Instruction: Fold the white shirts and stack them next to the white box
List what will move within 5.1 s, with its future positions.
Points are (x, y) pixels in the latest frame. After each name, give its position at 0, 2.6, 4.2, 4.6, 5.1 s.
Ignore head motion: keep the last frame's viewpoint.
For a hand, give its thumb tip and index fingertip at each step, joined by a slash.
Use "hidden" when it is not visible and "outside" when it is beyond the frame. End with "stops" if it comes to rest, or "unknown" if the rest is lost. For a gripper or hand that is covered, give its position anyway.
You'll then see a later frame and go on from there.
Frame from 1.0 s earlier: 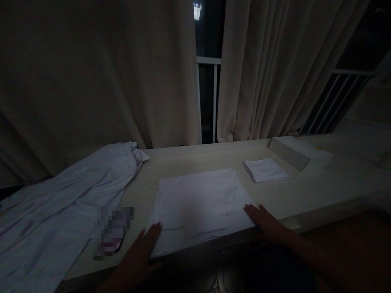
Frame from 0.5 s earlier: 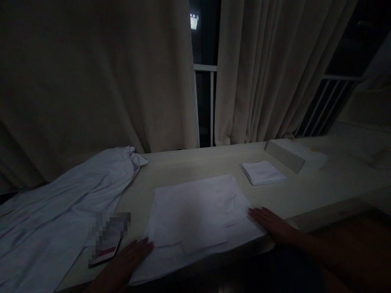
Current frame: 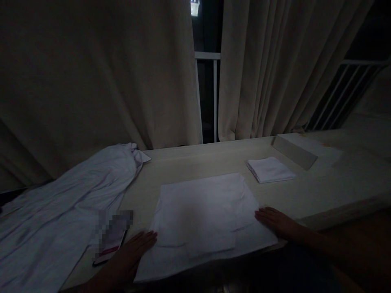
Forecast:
white shirt: (205, 221) (204, 200) (202, 199) (204, 197) (205, 197)
left hand: (137, 257)/(156, 241) (168, 204)/(165, 212) (153, 202)/(152, 208) (200, 205)/(200, 195) (200, 208)/(199, 196)
right hand: (273, 224)/(256, 218) (244, 190)/(244, 191) (247, 182)/(249, 179) (199, 207)/(197, 196) (200, 207)/(199, 195)

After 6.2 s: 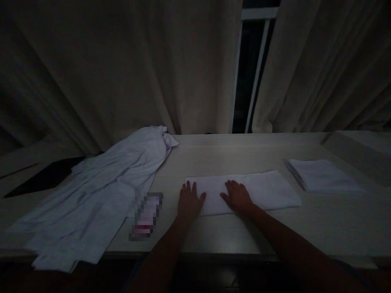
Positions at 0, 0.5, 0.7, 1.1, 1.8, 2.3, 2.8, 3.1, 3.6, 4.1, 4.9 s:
left hand: (204, 194)/(193, 183) (204, 190)/(194, 180) (223, 192)/(221, 181) (205, 190)/(196, 179) (204, 190)/(197, 178) (205, 189)/(197, 178) (201, 199)/(202, 187) (205, 191)/(201, 180) (207, 192)/(204, 183) unknown
right hand: (221, 193)/(225, 183) (223, 191)/(226, 180) (224, 191)/(226, 180) (224, 190)/(226, 179) (259, 185)/(257, 174) (265, 181)/(263, 172) (202, 204)/(205, 187) (261, 198)/(261, 183) unknown

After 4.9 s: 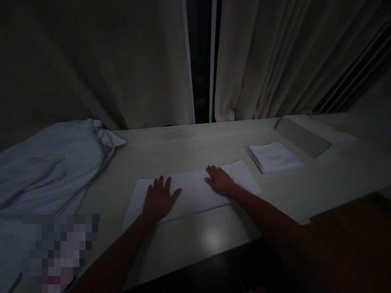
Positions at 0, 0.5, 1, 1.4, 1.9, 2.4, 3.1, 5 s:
white shirt: (195, 192) (195, 193) (193, 196) (179, 208) (177, 207) (182, 201) (183, 201) (211, 191)
left hand: (179, 192)/(168, 178) (160, 191)/(144, 181) (154, 224)/(134, 209) (145, 238)/(132, 219) (148, 237)/(124, 225) (151, 240)/(130, 229) (154, 244)/(150, 220) (266, 207)/(271, 192)
right hand: (207, 179)/(207, 169) (227, 173)/(230, 162) (222, 176)/(223, 162) (106, 257)/(110, 234) (114, 215)/(123, 198) (117, 205)/(125, 188) (128, 262)/(125, 234) (240, 189)/(245, 180)

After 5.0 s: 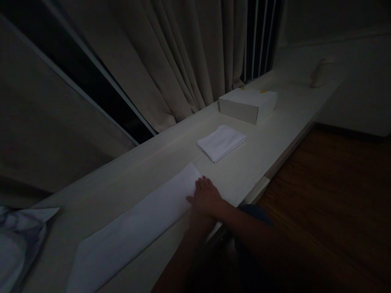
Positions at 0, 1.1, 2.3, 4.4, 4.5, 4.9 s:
white shirt: (150, 221) (147, 219) (153, 219) (144, 240) (145, 239) (142, 243)
left hand: (216, 200)/(216, 184) (204, 193)/(200, 179) unknown
right hand: (187, 198)/(196, 182) (184, 174)/(187, 165) (183, 184)/(186, 171) (186, 178)/(193, 175) (189, 177)/(196, 174) (207, 196)/(207, 181)

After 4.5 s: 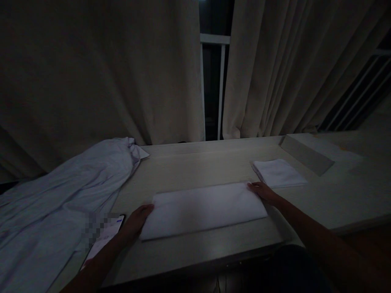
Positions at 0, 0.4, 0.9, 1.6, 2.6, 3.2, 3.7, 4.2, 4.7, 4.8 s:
white shirt: (205, 209) (205, 210) (204, 214) (204, 214) (205, 210) (205, 217) (202, 219) stops
left hand: (155, 206)/(155, 209) (151, 232)/(148, 217) (148, 239)/(143, 229) (188, 239)/(191, 220) (161, 209)/(155, 200) (136, 252)/(140, 243) (137, 248)/(141, 248) (130, 248)/(134, 250) stops
right hand: (249, 185)/(251, 186) (260, 210)/(261, 198) (261, 210)/(261, 199) (218, 218)/(218, 203) unknown

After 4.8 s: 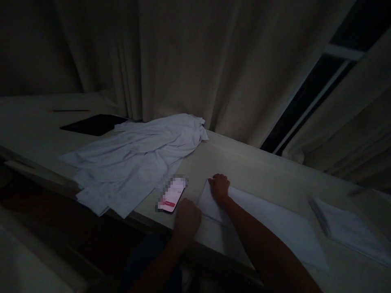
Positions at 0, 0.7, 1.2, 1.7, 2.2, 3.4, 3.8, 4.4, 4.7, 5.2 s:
white shirt: (263, 220) (257, 215) (257, 214) (255, 213) (256, 213) (253, 213) (267, 215) (273, 214) (273, 213) (273, 218)
left hand: (196, 208)/(197, 210) (206, 206)/(205, 200) (221, 214)/(217, 195) (248, 227)/(250, 209) (228, 195)/(222, 180) (226, 198)/(218, 181) (253, 204)/(250, 189) (322, 239)/(316, 222) (322, 240)/(314, 219) (273, 230)/(279, 219)
right hand: (212, 177)/(214, 176) (210, 203)/(213, 190) (246, 225)/(246, 207) (277, 230)/(278, 216) (277, 229)/(278, 215) (289, 216)/(291, 206) (315, 221)/(314, 213) (331, 258)/(329, 261) (332, 259)/(331, 262) (333, 261)/(329, 263)

